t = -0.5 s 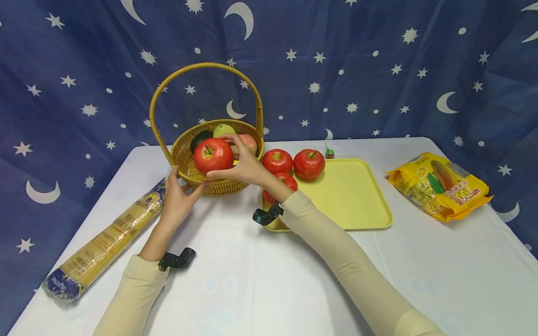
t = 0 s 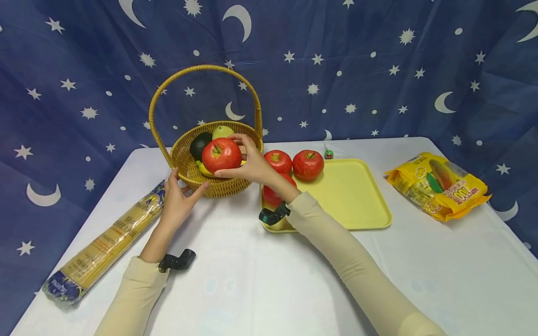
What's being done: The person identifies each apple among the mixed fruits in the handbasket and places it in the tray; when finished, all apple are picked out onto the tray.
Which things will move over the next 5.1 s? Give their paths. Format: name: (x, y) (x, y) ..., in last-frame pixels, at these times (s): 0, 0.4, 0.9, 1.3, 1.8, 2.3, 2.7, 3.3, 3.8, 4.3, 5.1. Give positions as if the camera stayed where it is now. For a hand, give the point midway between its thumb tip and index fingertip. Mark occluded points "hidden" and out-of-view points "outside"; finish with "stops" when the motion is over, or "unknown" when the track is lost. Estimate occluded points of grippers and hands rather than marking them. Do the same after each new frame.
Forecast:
red apple: (222, 157) (229, 153) (239, 153) (247, 151) (255, 150) (265, 152) (277, 154) (290, 157) (297, 162) (308, 167) (319, 178)
right hand: (222, 154) (230, 150) (240, 149) (249, 149) (257, 148) (266, 150) (278, 152) (292, 154) (298, 160) (308, 165) (320, 174)

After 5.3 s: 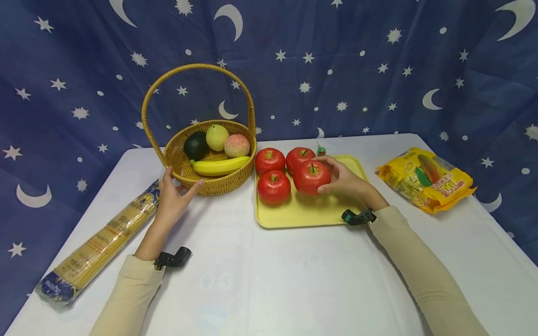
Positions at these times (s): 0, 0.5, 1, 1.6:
red apple: (312, 177) (313, 189) (313, 194) (307, 187)
right hand: (312, 175) (311, 184) (311, 189) (313, 180)

